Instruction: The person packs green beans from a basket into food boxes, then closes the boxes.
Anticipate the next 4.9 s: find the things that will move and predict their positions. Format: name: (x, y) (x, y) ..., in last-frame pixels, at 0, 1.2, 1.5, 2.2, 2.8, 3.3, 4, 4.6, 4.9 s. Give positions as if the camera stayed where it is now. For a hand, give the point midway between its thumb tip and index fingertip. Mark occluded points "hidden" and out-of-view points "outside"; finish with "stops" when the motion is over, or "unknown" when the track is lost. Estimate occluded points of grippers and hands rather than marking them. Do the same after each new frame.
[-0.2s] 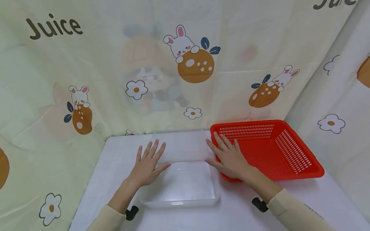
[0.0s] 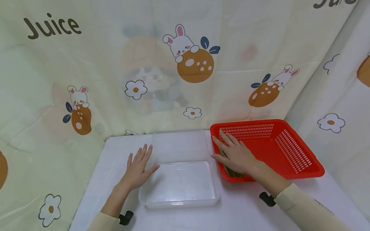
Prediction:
green bean: hidden hidden hidden (227, 154) (199, 147) (170, 168) (164, 181) stops
left hand: (163, 154) (155, 155) stops
right hand: (218, 146) (232, 165) (229, 164) (230, 157) (205, 151) (178, 168) (172, 180) (169, 182) (166, 178)

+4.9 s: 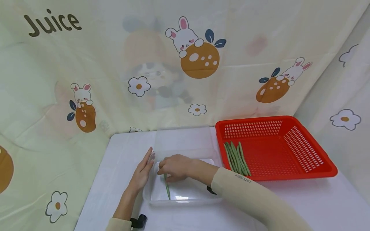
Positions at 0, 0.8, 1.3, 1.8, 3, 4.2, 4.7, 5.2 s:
green bean: hidden hidden hidden hidden (231, 156) (196, 153) (170, 167) (165, 178)
right hand: (170, 176) (202, 140) (230, 138) (234, 151) (236, 151) (198, 144) (176, 156) (173, 170)

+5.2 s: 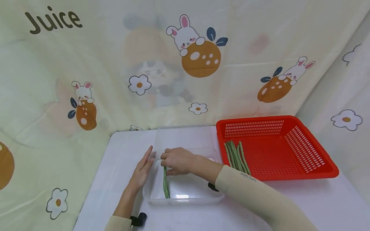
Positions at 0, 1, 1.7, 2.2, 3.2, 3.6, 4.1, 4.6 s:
green bean: hidden hidden hidden hidden hidden hidden (233, 156) (229, 147)
right hand: (173, 169) (166, 167) (185, 146) (214, 136) (235, 150) (236, 154) (236, 151) (232, 141)

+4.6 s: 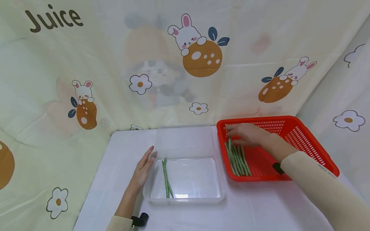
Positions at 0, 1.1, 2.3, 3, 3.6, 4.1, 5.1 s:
green bean: (230, 147) (191, 147) (165, 173) (169, 177) (169, 177) (175, 178) (175, 178)
right hand: (232, 141) (196, 144) (174, 167) (178, 173) (176, 174) (170, 166) (201, 146)

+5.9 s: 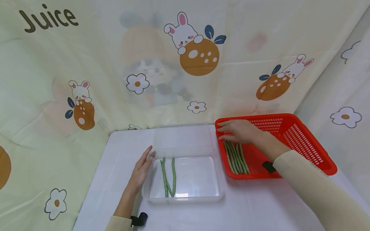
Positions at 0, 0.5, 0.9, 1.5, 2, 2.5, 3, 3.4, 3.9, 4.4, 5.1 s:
green bean: (228, 157) (228, 157) (228, 157) (229, 157) (231, 155) (230, 151) (229, 140) (224, 135) (207, 138) (184, 148) (164, 168)
right hand: (223, 136) (230, 144) (232, 152) (232, 153) (234, 153) (233, 154) (234, 138) (228, 133) (214, 135) (189, 147) (171, 167)

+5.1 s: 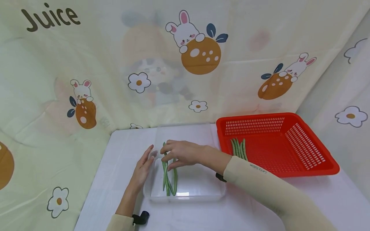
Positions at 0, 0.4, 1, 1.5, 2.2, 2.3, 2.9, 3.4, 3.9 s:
green bean: (165, 167) (166, 171) (168, 174) (171, 176) stops
right hand: (173, 166) (175, 171) (176, 174) (169, 173) (180, 153) (184, 150) (218, 136) (226, 137) (235, 146)

